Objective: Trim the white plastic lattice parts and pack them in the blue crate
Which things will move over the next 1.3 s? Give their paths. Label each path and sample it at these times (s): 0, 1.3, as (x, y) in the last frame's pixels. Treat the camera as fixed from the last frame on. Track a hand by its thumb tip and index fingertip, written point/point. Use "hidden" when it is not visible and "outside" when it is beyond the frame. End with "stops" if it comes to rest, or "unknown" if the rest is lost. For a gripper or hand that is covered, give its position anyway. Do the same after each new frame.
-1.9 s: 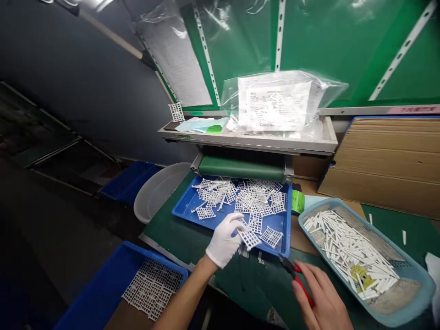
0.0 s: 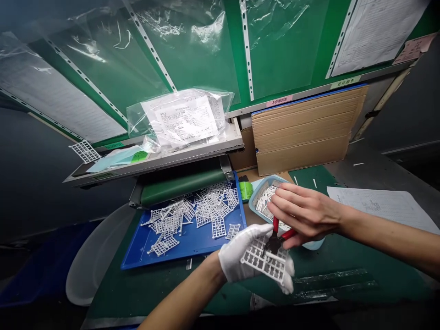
red-handled cutters: (276, 239) (289, 236)
white plastic lattice: (265, 258) (278, 248)
left hand: (273, 225)/(291, 250) (284, 216)/(299, 241)
right hand: (286, 251)/(268, 209) (293, 245)/(286, 213)

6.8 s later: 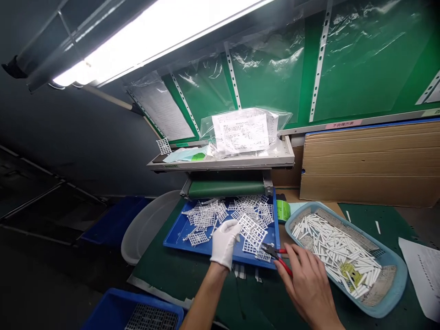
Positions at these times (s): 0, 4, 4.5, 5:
white plastic lattice: (252, 230) outside hidden hidden
left hand: (240, 224)/(239, 223) outside (212, 198)/(206, 188) (242, 229)/(240, 204)

